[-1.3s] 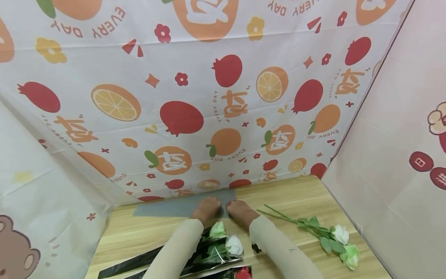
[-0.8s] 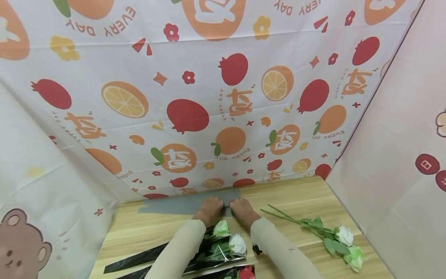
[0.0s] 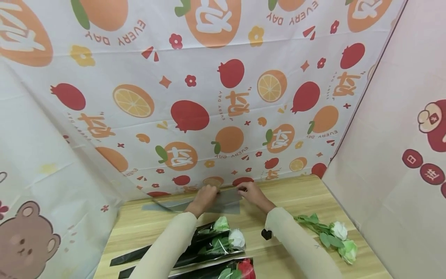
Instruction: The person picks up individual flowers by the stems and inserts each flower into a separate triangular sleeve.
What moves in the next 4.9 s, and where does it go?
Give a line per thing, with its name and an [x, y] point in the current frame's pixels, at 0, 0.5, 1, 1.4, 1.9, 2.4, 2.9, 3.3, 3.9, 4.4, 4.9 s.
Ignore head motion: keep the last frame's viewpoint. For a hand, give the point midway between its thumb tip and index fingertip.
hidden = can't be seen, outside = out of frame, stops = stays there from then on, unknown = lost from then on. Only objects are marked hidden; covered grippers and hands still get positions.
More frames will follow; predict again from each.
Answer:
gray triangular flower sleeve: [190, 204] [208, 204] [205, 214] [203, 218] [202, 222] [201, 223] [204, 224] [204, 219] [205, 216] [206, 221] [206, 220]
left hand: [208, 197] [206, 202] [210, 201] [208, 204] [208, 207] [209, 207] [212, 210] [214, 207] [195, 211] [193, 218] [196, 217]
right hand: [223, 191] [225, 197] [220, 205] [220, 208] [218, 199] [214, 203] [214, 206] [225, 207] [227, 203] [233, 207] [238, 208]

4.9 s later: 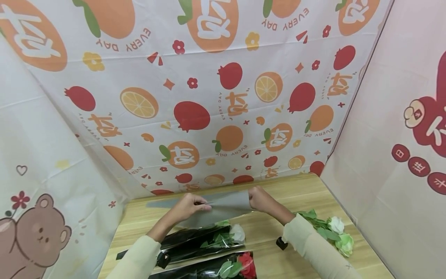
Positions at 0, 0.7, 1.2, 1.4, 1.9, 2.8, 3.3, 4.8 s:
white rose with stem: [314, 219] [314, 219] [314, 219] [314, 219] [314, 219] [310, 218] [313, 209] [313, 173]
right hand: [238, 203] [241, 204] [259, 193] [270, 194] [271, 214] [274, 211] [278, 205] [274, 182]

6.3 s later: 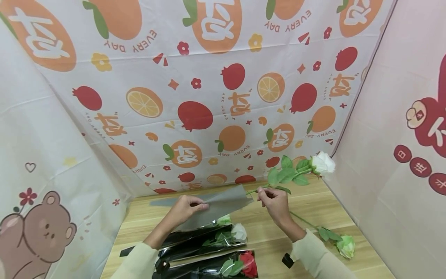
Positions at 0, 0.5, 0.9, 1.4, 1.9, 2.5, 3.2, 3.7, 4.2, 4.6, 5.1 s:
white rose with stem: [286, 177] [278, 180] [273, 183] [267, 184] [264, 183] [260, 182] [261, 183] [261, 185] [258, 184] [254, 186] [250, 186]
right hand: [246, 194] [239, 195] [235, 190] [231, 187] [228, 190] [245, 193] [260, 178] [260, 180] [256, 180] [253, 183] [244, 185]

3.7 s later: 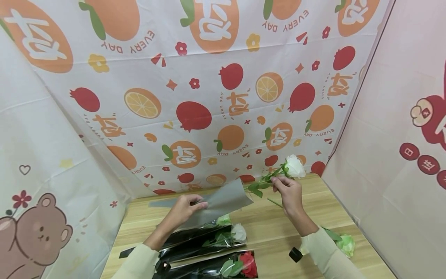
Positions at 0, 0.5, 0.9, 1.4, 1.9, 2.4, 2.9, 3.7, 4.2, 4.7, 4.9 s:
gray triangular flower sleeve: [209, 211] [210, 211] [211, 210] [211, 210] [212, 208] [212, 208] [212, 209] [208, 224] [208, 219] [208, 214] [208, 213]
white rose with stem: [260, 184] [257, 184] [253, 186] [249, 186] [241, 191] [230, 198] [226, 199] [222, 210] [222, 209] [221, 202] [221, 201]
left hand: [195, 207] [196, 207] [197, 207] [197, 206] [199, 204] [200, 204] [201, 205] [206, 204] [205, 201] [202, 195] [203, 194]
right hand: [260, 180] [255, 180] [252, 183] [243, 186] [236, 190] [230, 184] [225, 189] [223, 202] [224, 199] [232, 190] [235, 184]

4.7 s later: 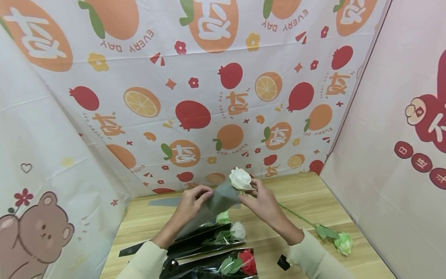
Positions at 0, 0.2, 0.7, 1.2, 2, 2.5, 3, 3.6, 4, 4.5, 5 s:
right hand: [231, 189] [234, 183] [230, 182] [226, 189] [220, 195] [224, 193] [225, 204] [225, 202] [223, 203] [224, 203] [221, 197]

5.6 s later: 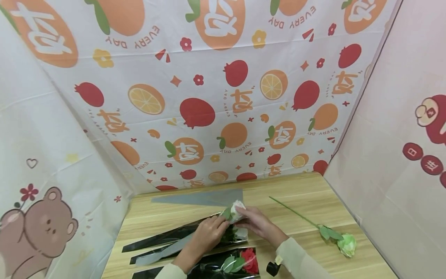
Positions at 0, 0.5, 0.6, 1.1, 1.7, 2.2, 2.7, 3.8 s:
gray triangular flower sleeve: [188, 240] [189, 248] [189, 250] [189, 249] [203, 244] stops
white rose with stem: [215, 224] [217, 237] [217, 239] [219, 239] [219, 246] stops
left hand: [217, 225] [219, 251] [220, 254] [223, 247] [207, 195] [202, 196] [204, 200] [206, 204]
right hand: [224, 209] [227, 233] [229, 237] [237, 231] [223, 207] [225, 199] [225, 202] [228, 197]

